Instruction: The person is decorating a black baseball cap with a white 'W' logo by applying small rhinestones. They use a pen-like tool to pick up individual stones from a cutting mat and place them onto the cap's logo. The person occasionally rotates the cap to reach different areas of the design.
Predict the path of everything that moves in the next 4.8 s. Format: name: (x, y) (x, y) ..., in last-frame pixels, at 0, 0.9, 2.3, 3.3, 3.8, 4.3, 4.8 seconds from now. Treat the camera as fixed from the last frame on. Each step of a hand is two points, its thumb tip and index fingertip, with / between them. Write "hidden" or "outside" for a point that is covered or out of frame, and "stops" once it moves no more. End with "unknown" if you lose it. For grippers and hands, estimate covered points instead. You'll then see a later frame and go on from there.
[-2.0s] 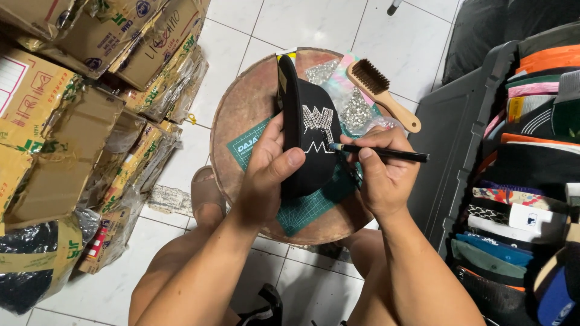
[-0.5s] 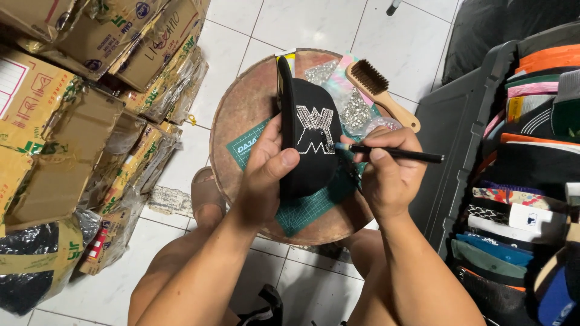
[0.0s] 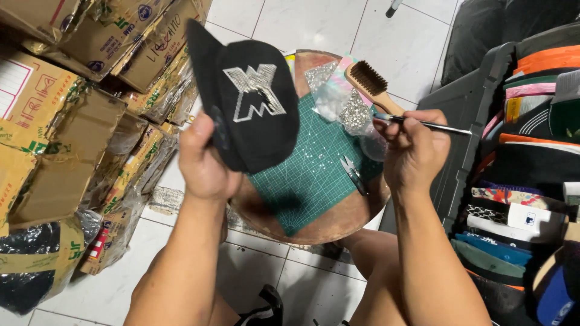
black baseball cap with rhinestone logo: (246, 100) (231, 95) (265, 112) (305, 134) stops
black rhinestone picker pen with blue tip: (422, 124) (350, 143) (383, 130) (375, 149) stops
left hand: (205, 118)/(231, 82) (187, 101)/(205, 73) (239, 120)/(254, 83) (300, 145)/(304, 108) stops
right hand: (410, 119)/(411, 115) (336, 149)/(333, 142) (381, 131)/(370, 129) (353, 145)/(356, 143) stops

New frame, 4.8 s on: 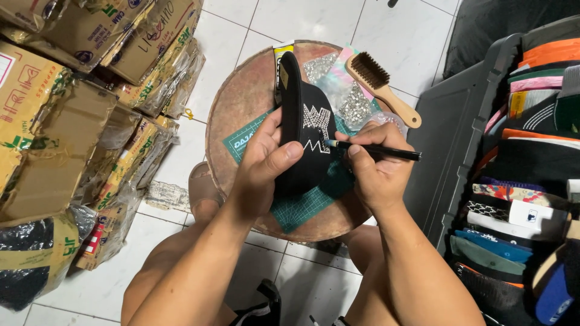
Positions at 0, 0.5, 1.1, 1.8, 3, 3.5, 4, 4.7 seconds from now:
black baseball cap with rhinestone logo: (304, 129) (295, 119) (291, 115) (239, 94) (229, 96) (229, 96) (232, 97) (237, 98)
black rhinestone picker pen with blue tip: (372, 149) (443, 133) (433, 133) (368, 126) (360, 122) (355, 131) (340, 144) (356, 132)
left hand: (300, 145)/(305, 100) (259, 135)/(281, 93) (250, 130)/(267, 92) (183, 96)/(212, 67) (170, 93)/(197, 65) (172, 91)/(199, 65) (175, 92)/(202, 67) (183, 93)/(209, 66)
right hand: (350, 143)/(353, 142) (432, 130)/(435, 127) (419, 122)/(422, 121) (354, 128)/(355, 123) (348, 126)/(346, 122) (342, 135)/(341, 129) (325, 149)/(325, 146) (343, 133)/(343, 131)

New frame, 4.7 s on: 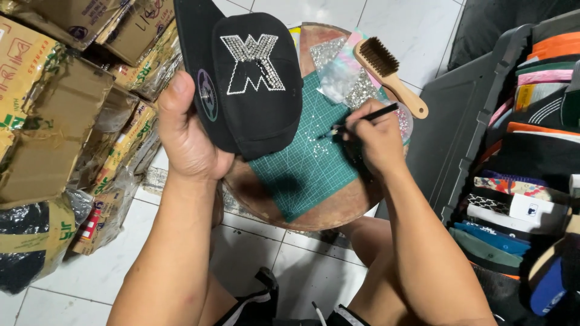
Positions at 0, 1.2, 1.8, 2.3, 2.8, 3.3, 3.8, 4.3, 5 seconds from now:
black baseball cap with rhinestone logo: (246, 79) (308, 121) (312, 119) (312, 118) (313, 118) (312, 118) (262, 89) (257, 85) (250, 85)
black rhinestone picker pen with blue tip: (362, 120) (393, 122) (382, 134) (377, 136) (382, 136) (383, 134) (412, 110) (347, 131) (353, 127)
left hand: (189, 71)/(217, 43) (304, 121)/(311, 90) (311, 124)/(312, 89) (313, 125)/(313, 88) (314, 126)/(315, 88) (311, 127)/(313, 88) (232, 88)/(248, 53) (222, 82)/(239, 49) (211, 81)/(239, 51)
right hand: (349, 121)/(349, 120) (376, 120)/(379, 119) (360, 126)/(366, 127) (357, 127)/(360, 130) (362, 127)/(366, 129) (367, 124)/(372, 126) (395, 104)/(399, 103) (334, 140)/(331, 135) (345, 130)/(342, 130)

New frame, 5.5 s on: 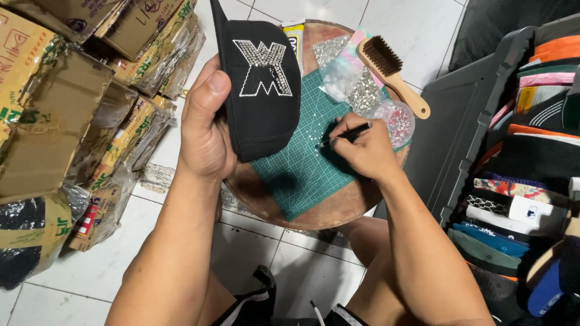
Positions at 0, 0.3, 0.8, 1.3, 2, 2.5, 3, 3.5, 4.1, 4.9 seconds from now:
black baseball cap with rhinestone logo: (259, 83) (261, 84) (268, 89) (305, 113) (313, 114) (314, 113) (316, 113) (319, 111) (259, 71) (261, 74)
black rhinestone picker pen with blue tip: (346, 135) (345, 136) (378, 115) (393, 114) (385, 127) (383, 127) (391, 127) (412, 121) (394, 108) (355, 130)
left hand: (222, 77)/(248, 48) (224, 78)/(250, 49) (238, 86)/(253, 54) (294, 114)/(305, 83) (313, 123)/(317, 85) (317, 125)/(318, 85) (315, 122)/(317, 83) (301, 125)/(314, 83) (218, 91)/(241, 42) (224, 95)/(244, 47)
right hand: (337, 141)/(332, 139) (337, 142)/(331, 139) (368, 117)/(365, 116) (386, 113)/(382, 111) (363, 121)/(370, 120) (363, 120)/(369, 121) (369, 120)/(373, 122) (397, 116)/(399, 116) (379, 106)/(382, 105) (343, 134)/(342, 131)

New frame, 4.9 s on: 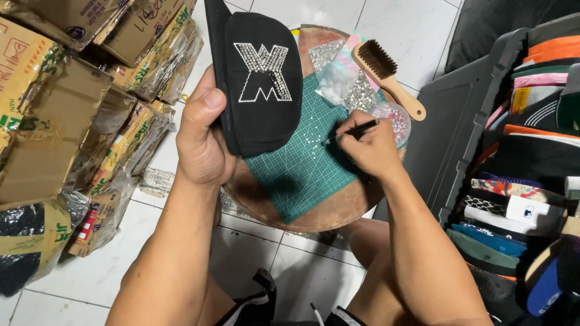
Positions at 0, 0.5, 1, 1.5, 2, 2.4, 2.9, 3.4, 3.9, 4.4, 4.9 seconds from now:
black baseball cap with rhinestone logo: (256, 79) (261, 81) (296, 114) (313, 120) (314, 120) (314, 121) (315, 120) (314, 120) (317, 119) (323, 113) (272, 83)
black rhinestone picker pen with blue tip: (352, 132) (359, 126) (395, 119) (388, 129) (384, 134) (382, 135) (388, 136) (379, 140) (395, 135) (410, 133) (410, 114)
left hand: (221, 100)/(240, 53) (230, 101)/(248, 55) (287, 121)/(294, 83) (312, 134)/(316, 91) (314, 136)/(316, 92) (316, 136)/(317, 91) (317, 136)/(318, 92) (316, 136)/(316, 92) (313, 136)/(321, 90) (302, 140)/(325, 82) (236, 109)/(259, 51)
right hand: (339, 137)/(338, 133) (346, 128)/(346, 127) (394, 118)/(385, 116) (371, 126)/(377, 124) (362, 126)/(370, 128) (359, 127)/(365, 128) (365, 127)/(373, 129) (356, 131)/(363, 133) (375, 125)/(379, 129) (394, 126)/(400, 127) (393, 114)/(395, 109)

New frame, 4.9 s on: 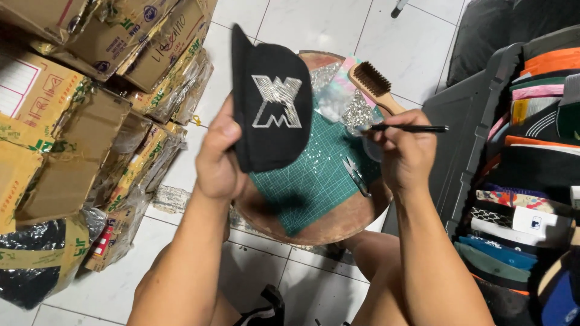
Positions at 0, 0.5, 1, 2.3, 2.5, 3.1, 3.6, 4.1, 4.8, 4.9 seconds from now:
black baseball cap with rhinestone logo: (270, 104) (253, 101) (256, 102) (311, 134) (312, 134) (311, 134) (313, 134) (313, 131) (263, 104) (263, 105)
black rhinestone picker pen with blue tip: (404, 128) (355, 141) (353, 146) (382, 144) (379, 147) (377, 148) (381, 148) (409, 143) (357, 144) (352, 147)
left hand: (237, 128)/(258, 77) (219, 115)/(237, 74) (223, 115)/(242, 76) (308, 151)/(316, 110) (310, 152)/(317, 108) (312, 152)/(318, 108) (314, 153)/(319, 108) (304, 153)/(313, 105) (238, 117)/(251, 77) (240, 116)/(252, 77)
right hand: (387, 128)/(390, 124) (341, 144)/(342, 138) (340, 149)/(338, 145) (364, 141)/(372, 142) (360, 141)/(368, 143) (354, 142)/(364, 143) (360, 141)/(369, 143) (393, 138)/(400, 137) (346, 146)/(345, 145) (343, 149)/(341, 149)

